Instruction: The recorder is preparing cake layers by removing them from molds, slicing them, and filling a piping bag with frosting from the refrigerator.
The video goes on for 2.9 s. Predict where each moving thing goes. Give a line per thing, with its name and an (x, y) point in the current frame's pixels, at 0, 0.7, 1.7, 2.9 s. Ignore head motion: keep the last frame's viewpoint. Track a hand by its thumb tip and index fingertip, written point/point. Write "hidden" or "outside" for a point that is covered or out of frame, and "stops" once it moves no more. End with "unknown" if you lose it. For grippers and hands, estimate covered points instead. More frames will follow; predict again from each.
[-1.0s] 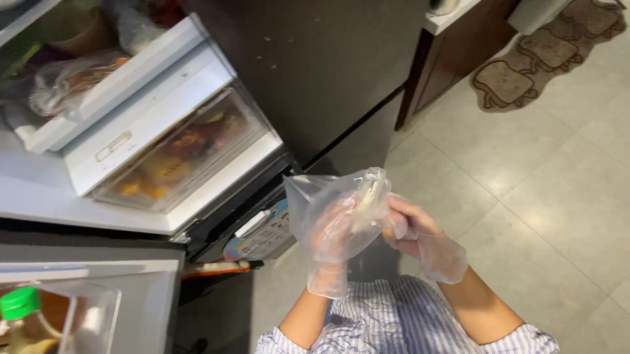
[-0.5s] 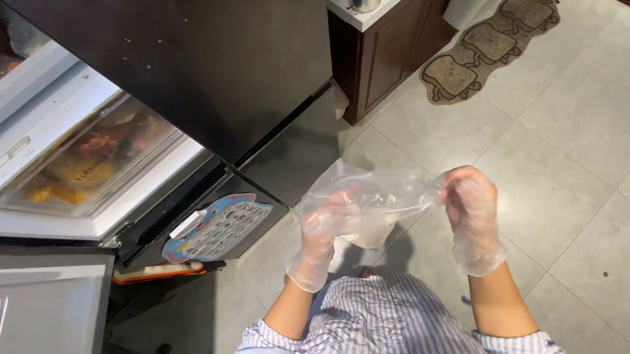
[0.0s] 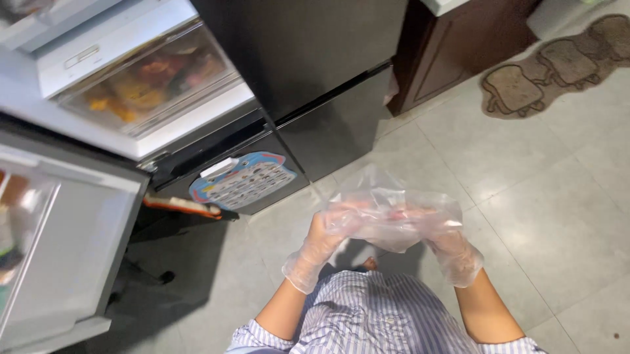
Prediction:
clear plastic piping bag with frosting: (387, 216) (321, 237) (465, 249) (522, 40)
dark refrigerator door with inner shelves: (59, 241) outside (116, 167) hidden
left hand: (356, 225)/(363, 212) outside (170, 205)/(72, 252) unknown
right hand: (418, 227)/(402, 214) (340, 247)/(330, 235) (490, 263)/(472, 246) (559, 53)/(525, 50)

